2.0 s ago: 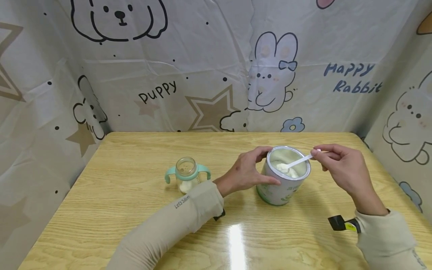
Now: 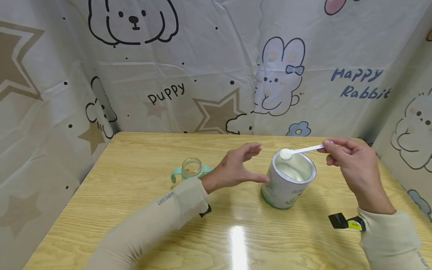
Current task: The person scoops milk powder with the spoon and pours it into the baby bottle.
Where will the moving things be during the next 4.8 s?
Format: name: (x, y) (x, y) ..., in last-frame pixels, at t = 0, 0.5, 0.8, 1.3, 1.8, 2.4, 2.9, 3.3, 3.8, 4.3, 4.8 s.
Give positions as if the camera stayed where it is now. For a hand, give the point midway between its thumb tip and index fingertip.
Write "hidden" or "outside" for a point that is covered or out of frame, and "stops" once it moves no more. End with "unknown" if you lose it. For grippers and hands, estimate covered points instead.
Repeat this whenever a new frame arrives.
white plastic measuring spoon: (302, 150) (292, 147) (284, 145) (273, 142) (261, 142) (248, 141) (235, 143) (223, 149) (210, 154) (206, 160) (206, 161)
left hand: (263, 161) (247, 157) (242, 155) (228, 154) (215, 153) (203, 156) (198, 162) (198, 166) stops
right hand: (320, 142) (309, 140) (298, 138) (288, 136) (276, 134) (263, 134) (249, 138) (237, 143) (222, 148) (215, 158) (215, 159)

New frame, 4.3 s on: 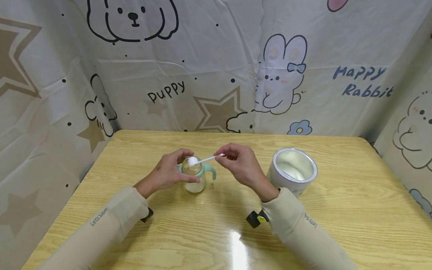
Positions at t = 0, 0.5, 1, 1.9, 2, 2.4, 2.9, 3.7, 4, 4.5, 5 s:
white plastic measuring spoon: (206, 159) (206, 160) (208, 156) (225, 149) (228, 149) (240, 146) (249, 146) (267, 147) (273, 147) (286, 148) (297, 149)
left hand: (197, 166) (197, 166) (198, 164) (211, 155) (212, 155) (220, 154) (228, 155) (239, 157) (244, 158) (252, 161) (263, 163)
right hand: (215, 157) (215, 158) (220, 151) (238, 144) (240, 143) (253, 141) (264, 140) (281, 141) (288, 141) (301, 138) (313, 140)

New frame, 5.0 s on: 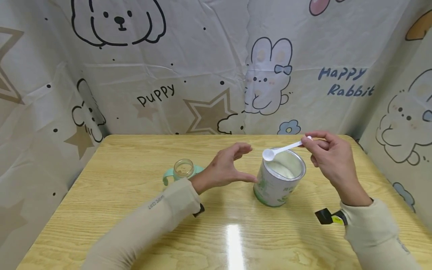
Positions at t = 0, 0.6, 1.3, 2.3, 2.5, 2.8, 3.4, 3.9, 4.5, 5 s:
white plastic measuring spoon: (286, 148) (292, 153) (286, 170) (294, 161) (293, 161) (294, 160) (295, 155) (292, 149) (284, 144) (273, 143)
left hand: (253, 163) (265, 166) (270, 164) (270, 164) (270, 164) (269, 164) (267, 164) (255, 161) (241, 156) (229, 153)
right hand: (300, 139) (305, 145) (286, 164) (307, 151) (307, 150) (308, 149) (310, 146) (308, 140) (300, 136) (288, 135)

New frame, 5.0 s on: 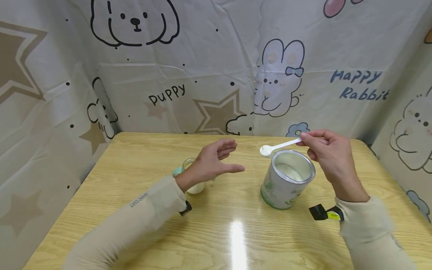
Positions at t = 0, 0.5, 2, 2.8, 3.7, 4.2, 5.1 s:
white plastic measuring spoon: (282, 145) (271, 144) (242, 145) (222, 149) (206, 159) stops
left hand: (238, 154) (229, 154) (200, 158) (198, 164) stops
right hand: (298, 137) (286, 135) (257, 138) (237, 142) (218, 152) (214, 159) (218, 157)

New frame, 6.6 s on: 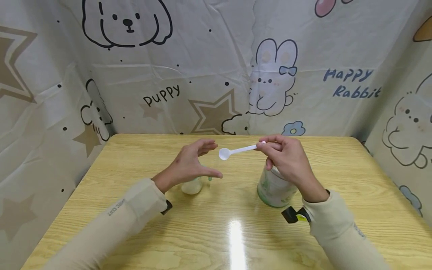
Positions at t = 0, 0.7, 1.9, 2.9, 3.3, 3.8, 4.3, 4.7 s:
white plastic measuring spoon: (241, 149) (263, 146) (290, 149) (294, 164) (290, 164) (286, 160) (286, 166) (292, 160)
left hand: (219, 157) (232, 159) (255, 163) (271, 165) (275, 166) stops
right hand: (255, 145) (279, 142) (307, 144) (307, 156) (298, 157) (285, 160) (289, 157) (305, 149)

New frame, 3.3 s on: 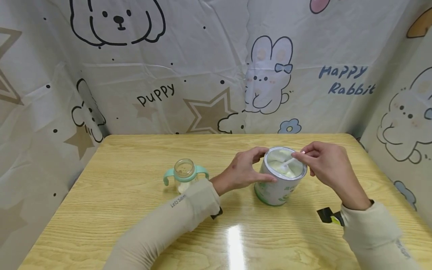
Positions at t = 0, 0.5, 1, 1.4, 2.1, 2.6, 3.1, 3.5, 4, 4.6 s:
white plastic measuring spoon: (287, 163) (283, 158) (283, 165) (288, 158) (295, 161) (296, 153) (289, 146) (279, 144) (270, 143) (257, 141)
left hand: (272, 165) (271, 164) (271, 164) (271, 165) (272, 165) (266, 162) (254, 154) (245, 154) (233, 153) (214, 151)
right hand: (294, 155) (282, 158) (286, 156) (302, 148) (310, 150) (311, 144) (304, 139) (294, 136) (285, 135) (272, 133)

